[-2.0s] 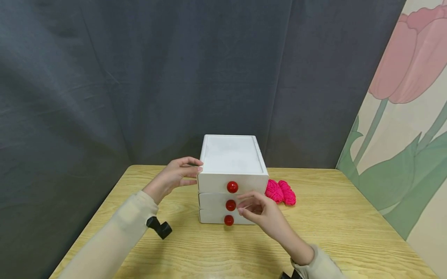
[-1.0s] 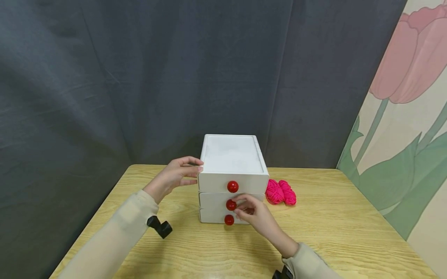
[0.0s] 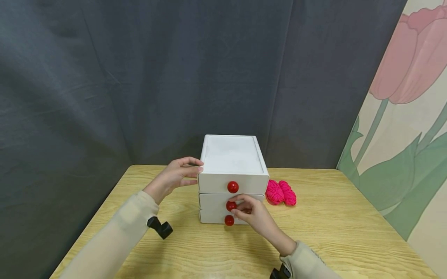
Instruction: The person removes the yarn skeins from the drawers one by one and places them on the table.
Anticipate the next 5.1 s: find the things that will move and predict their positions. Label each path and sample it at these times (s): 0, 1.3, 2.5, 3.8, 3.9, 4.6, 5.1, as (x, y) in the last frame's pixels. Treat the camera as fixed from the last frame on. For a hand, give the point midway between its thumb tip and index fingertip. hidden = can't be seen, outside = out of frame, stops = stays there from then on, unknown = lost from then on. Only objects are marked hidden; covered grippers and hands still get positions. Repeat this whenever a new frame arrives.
white drawer with red knob: (231, 202) (231, 210) (232, 220) (232, 227) stops
right hand: (235, 207) (235, 222) (236, 241) (238, 256) (238, 257) stops

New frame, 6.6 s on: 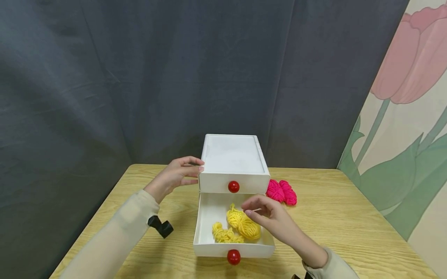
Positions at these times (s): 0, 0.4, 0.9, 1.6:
right hand: (249, 210) (243, 210) (241, 211) (239, 218)

